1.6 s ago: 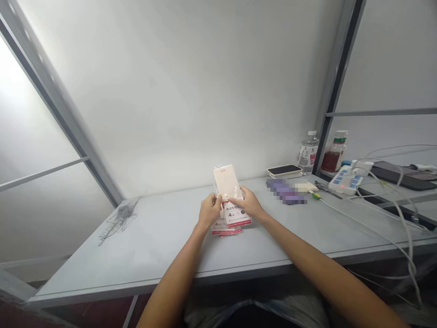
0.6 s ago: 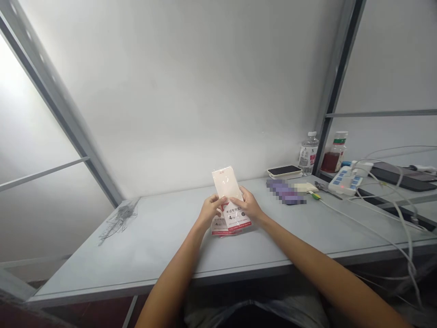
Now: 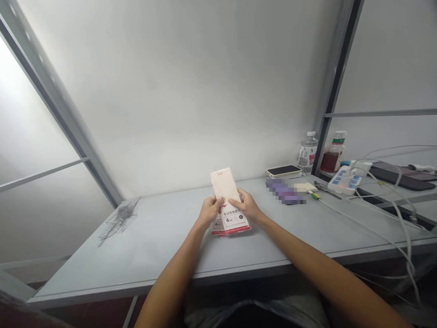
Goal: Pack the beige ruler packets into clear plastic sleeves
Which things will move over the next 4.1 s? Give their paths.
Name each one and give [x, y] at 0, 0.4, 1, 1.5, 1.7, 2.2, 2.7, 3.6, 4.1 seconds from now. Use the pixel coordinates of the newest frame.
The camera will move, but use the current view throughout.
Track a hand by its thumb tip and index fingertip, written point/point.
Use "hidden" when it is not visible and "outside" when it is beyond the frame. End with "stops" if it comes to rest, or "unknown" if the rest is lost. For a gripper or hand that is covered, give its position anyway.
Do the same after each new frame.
beige ruler packet with red edge: [228, 200] [225, 205] [222, 212] [222, 212] [222, 212] [222, 211] [232, 206] [232, 209] [232, 210]
clear plastic sleeve: [228, 200] [225, 205] [222, 212] [222, 212] [222, 212] [222, 211] [232, 206] [232, 209] [232, 210]
left hand: [225, 197]/[224, 205] [221, 201]/[216, 208] [213, 200]/[207, 204] [227, 205]/[221, 215] [223, 205]/[217, 212] [217, 207]/[215, 214] [223, 203]/[222, 210] [225, 208]/[223, 218] [225, 212]/[222, 219]
right hand: [230, 200]/[228, 193] [228, 204]/[228, 201] [230, 205]/[231, 205] [227, 207]/[237, 215] [227, 207]/[235, 215] [228, 203]/[231, 209] [227, 203]/[226, 207] [231, 210]/[230, 212] [230, 212]/[230, 215]

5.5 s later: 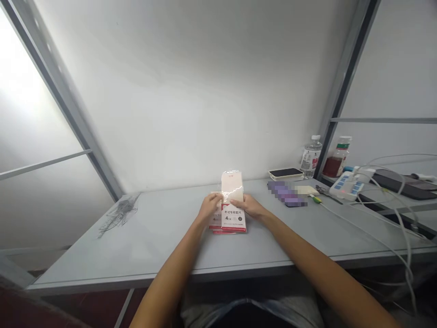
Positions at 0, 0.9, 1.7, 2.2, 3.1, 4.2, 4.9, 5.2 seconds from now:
beige ruler packet with red edge: [233, 200] [195, 208] stops
beige ruler packet with red edge: [216, 218] [216, 218] [216, 210] [226, 209] [225, 210] [236, 209] [236, 205] [237, 205]
clear plastic sleeve: [234, 200] [254, 205] [248, 203] hidden hidden hidden hidden hidden
clear plastic sleeve: hidden [220, 210] [221, 208] [235, 206] stops
left hand: [222, 196]/[225, 201] [186, 208]/[184, 207] [215, 207]/[215, 209] [228, 205]/[226, 208] [229, 204]/[227, 209] [226, 206]/[226, 212] [225, 206]/[227, 208] [224, 208]/[227, 209]
right hand: [231, 201]/[227, 200] [253, 200]/[260, 195] [237, 198]/[235, 200] [230, 203]/[229, 206] [231, 203]/[232, 205] unknown

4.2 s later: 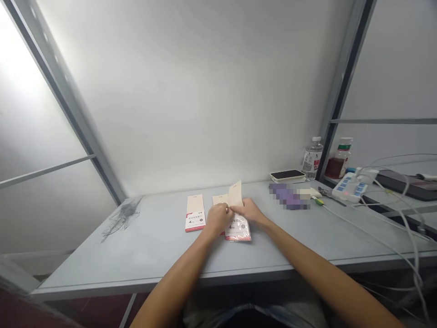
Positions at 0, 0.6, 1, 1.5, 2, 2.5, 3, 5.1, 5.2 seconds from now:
beige ruler packet with red edge: [237, 212] [237, 209] [238, 209] [238, 212] [238, 213] [237, 210] [237, 212] [205, 203] [201, 210]
clear plastic sleeve: [238, 212] [238, 209] [238, 209] [238, 212] [238, 213] [237, 210] [237, 212] [256, 204] [257, 208]
left hand: [228, 209]/[228, 215] [227, 209]/[229, 211] [226, 211]/[229, 212] [227, 211]/[229, 216] [229, 213]/[229, 220] [230, 209]/[231, 216] [229, 212]/[230, 219] [199, 200]/[198, 204] [195, 208]/[193, 209]

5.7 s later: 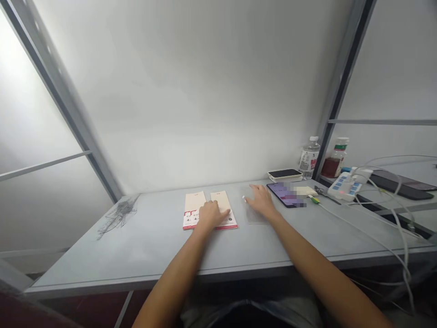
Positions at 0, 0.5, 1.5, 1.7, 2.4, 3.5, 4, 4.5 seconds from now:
beige ruler packet with red edge: [223, 209] [221, 209] [237, 208] [238, 208] [235, 210] stops
clear plastic sleeve: [223, 209] [221, 208] [232, 210] stops
left hand: [226, 207]/[217, 209] [217, 209]/[215, 213] [225, 206]/[225, 212] [224, 209]/[226, 216] stops
right hand: [247, 197]/[250, 187] [233, 203]/[232, 208] [231, 208]/[232, 212] stops

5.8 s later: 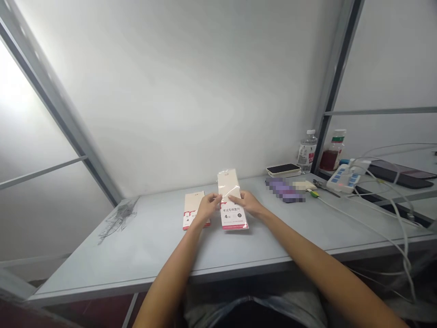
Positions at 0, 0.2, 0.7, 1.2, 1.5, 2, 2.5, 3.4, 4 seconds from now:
beige ruler packet with red edge: [231, 200] [229, 195] [201, 197] [198, 204] [196, 207] [198, 209] [197, 208] [237, 199] [219, 191]
clear plastic sleeve: [231, 200] [230, 195] [248, 198] [249, 203] [249, 205] [250, 203] [250, 205] [245, 206] [241, 207]
left hand: [221, 195]/[222, 201] [221, 193]/[221, 200] [193, 195]/[192, 201] unknown
right hand: [230, 197]/[227, 199] [230, 196]/[228, 198] [243, 192]/[244, 192] [247, 194]/[253, 193] [237, 193]/[237, 200] [245, 200]/[258, 196] [245, 202]/[252, 202] [234, 199]/[235, 204] [230, 198]/[232, 199]

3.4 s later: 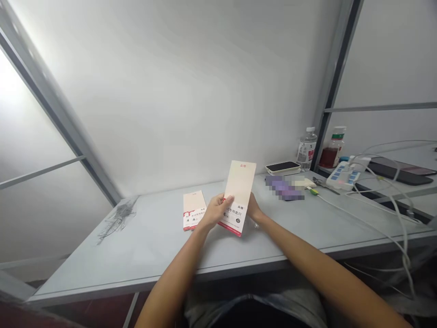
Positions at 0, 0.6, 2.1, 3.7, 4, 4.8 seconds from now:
beige ruler packet with red edge: [237, 198] [218, 189] [221, 192] [205, 186] [208, 186] [222, 197]
clear plastic sleeve: [245, 204] [241, 206] [239, 206] [231, 206] [231, 206] [242, 199]
left hand: [231, 197]/[233, 202] [215, 190]/[216, 197] [216, 189]/[221, 198] [200, 186]/[203, 198] [202, 186]/[206, 197] [220, 194]/[216, 205]
right hand: [234, 197]/[235, 202] [230, 196]/[232, 197] [232, 192]/[229, 195] [229, 197]/[227, 195] [228, 196]/[226, 193] [236, 186]/[236, 181]

